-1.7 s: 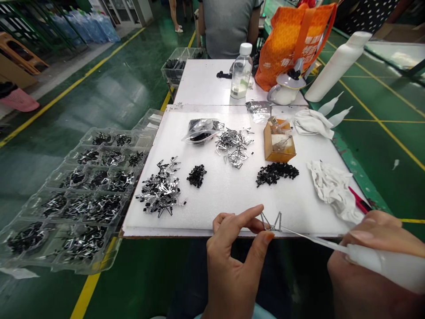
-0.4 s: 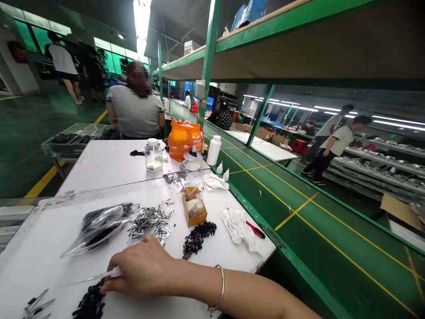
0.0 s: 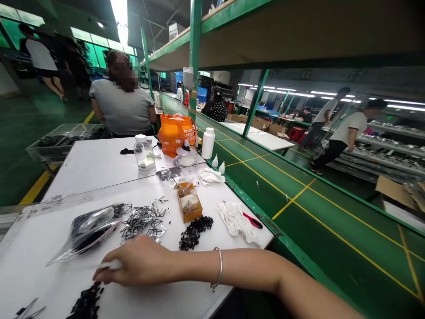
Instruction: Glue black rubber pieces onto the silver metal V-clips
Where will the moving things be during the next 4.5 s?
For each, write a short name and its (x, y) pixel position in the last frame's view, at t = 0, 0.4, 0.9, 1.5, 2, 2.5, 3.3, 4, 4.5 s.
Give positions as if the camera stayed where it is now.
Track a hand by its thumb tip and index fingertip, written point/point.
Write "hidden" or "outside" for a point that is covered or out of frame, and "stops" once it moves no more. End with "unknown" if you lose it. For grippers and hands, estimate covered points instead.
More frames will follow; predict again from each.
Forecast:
white glue bottle with long nozzle: (114, 265) (213, 256) outside outside outside outside outside outside (211, 203)
small black rubber piece: hidden hidden (213, 310) outside outside outside outside outside outside
right hand: (87, 294)/(104, 279) (188, 251)/(185, 251) outside/(210, 307) outside/(207, 318) outside outside outside outside (192, 202)/(195, 190)

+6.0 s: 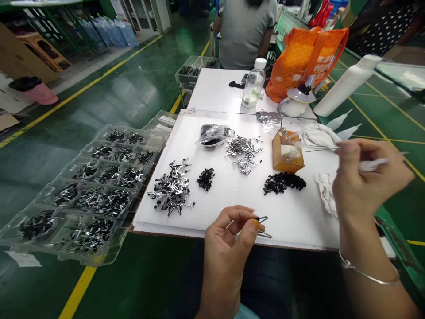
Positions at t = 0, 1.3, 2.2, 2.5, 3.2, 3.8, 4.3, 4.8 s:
white glue bottle with long nozzle: hidden (323, 193) (314, 248) (314, 252) (315, 255) (317, 253) (318, 253) (338, 170)
silver metal V-clip: (262, 227) (257, 217) (258, 215) (267, 221) (282, 232) (295, 233) (293, 229) (260, 218)
small black rubber piece: (257, 219) (248, 211) hidden hidden (274, 234) hidden hidden hidden
small black rubber piece: hidden (297, 183) (310, 221) (307, 226) (300, 239) (295, 238) (282, 229) (269, 220)
thin metal needle: hidden hidden hidden hidden (287, 124) (287, 124) (287, 124) (296, 152)
left hand: (259, 214)/(256, 218) (252, 210)/(250, 194) (264, 214)/(252, 198) (270, 221)/(260, 204) (277, 232)/(280, 218) (275, 237)/(293, 225) (269, 238)/(289, 225) (259, 221)/(256, 205)

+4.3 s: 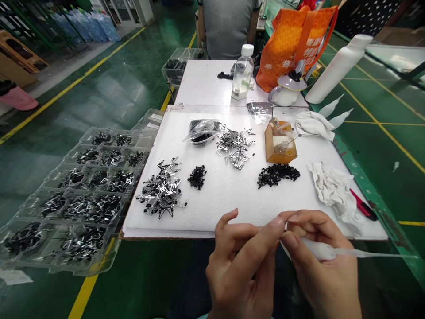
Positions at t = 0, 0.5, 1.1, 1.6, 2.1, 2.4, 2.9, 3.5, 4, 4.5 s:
white glue bottle with long nozzle: (312, 249) (330, 159) (356, 218) (372, 187) (310, 208) (309, 235) (310, 239) (300, 223) hidden hidden
silver metal V-clip: (285, 227) (251, 217) (254, 220) (255, 220) (261, 224) (277, 226) (279, 226) hidden hidden hidden
small black rubber piece: hidden hidden (246, 224) (246, 224) (254, 231) hidden hidden hidden hidden hidden
small black rubber piece: (274, 226) (260, 218) (262, 222) (263, 222) (267, 224) (278, 230) (279, 230) hidden hidden hidden
thin metal needle: (273, 113) (283, 144) (304, 212) hidden hidden hidden hidden hidden hidden hidden
left hand: (261, 237)/(280, 224) (250, 220)/(246, 204) (248, 225)/(250, 207) (248, 226)/(247, 206) (249, 232)/(257, 215) (257, 237)/(273, 225) (260, 238)/(276, 225) (169, 208)/(169, 198) (168, 214)/(170, 203) (212, 212)/(218, 195)
right hand: (280, 230)/(289, 223) (299, 144)/(300, 140) (379, 189)/(349, 202) (383, 149)/(360, 157) (288, 188)/(276, 178) (282, 225)/(277, 215) (278, 228)/(278, 220) (281, 204)/(276, 197) (239, 171)/(242, 166) (237, 181)/(239, 180)

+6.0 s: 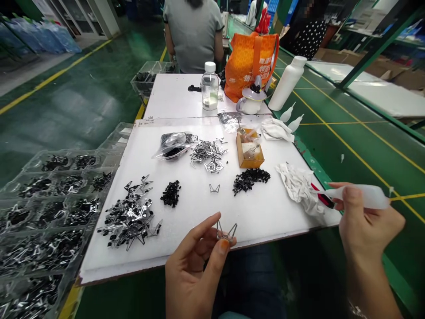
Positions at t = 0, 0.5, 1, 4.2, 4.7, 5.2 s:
silver metal V-clip: (226, 233) (240, 243) (238, 244) (236, 243) stops
left hand: (226, 232)/(213, 217) (239, 246)/(234, 223) (237, 251)/(232, 224) (235, 247)/(230, 225) (234, 246)/(230, 223) (237, 246)/(234, 221)

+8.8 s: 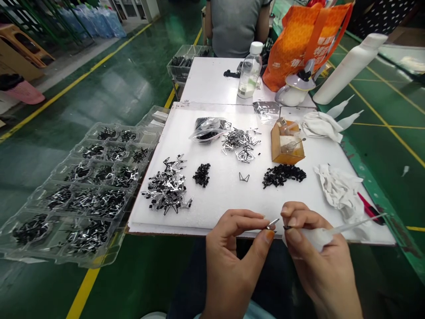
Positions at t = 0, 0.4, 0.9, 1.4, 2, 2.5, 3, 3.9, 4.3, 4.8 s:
white glue bottle with long nozzle: (311, 238) (309, 238) (310, 239) (308, 237) (317, 224) (323, 150) (360, 210) (329, 152) (293, 181) (294, 187)
silver metal V-clip: (273, 224) (281, 227) (281, 228) (281, 228) (280, 227) (264, 224) (256, 220) (258, 222) stops
small black rubber piece: (287, 228) (281, 233) (281, 233) (280, 232) (277, 230) (261, 223) (253, 222) (250, 214) (253, 216) (255, 214)
thin metal needle: hidden hidden hidden hidden hidden hidden (310, 195) (278, 112) stops
left hand: (268, 229)/(271, 229) (275, 232)/(278, 230) (277, 233)/(281, 231) (283, 235)/(280, 230) (274, 230)/(277, 228) (255, 223)/(261, 225) (247, 223)/(252, 223) (251, 211)/(247, 211) (252, 213)/(250, 218) (254, 212)/(252, 218)
right hand: (284, 229)/(290, 228) (280, 231)/(287, 233) (280, 231)/(284, 234) (279, 230)/(284, 233) (312, 196)/(298, 188) (294, 143)/(294, 141) (389, 171)/(360, 180) (305, 142)/(305, 136) (274, 178)/(276, 182) (276, 184)/(278, 187)

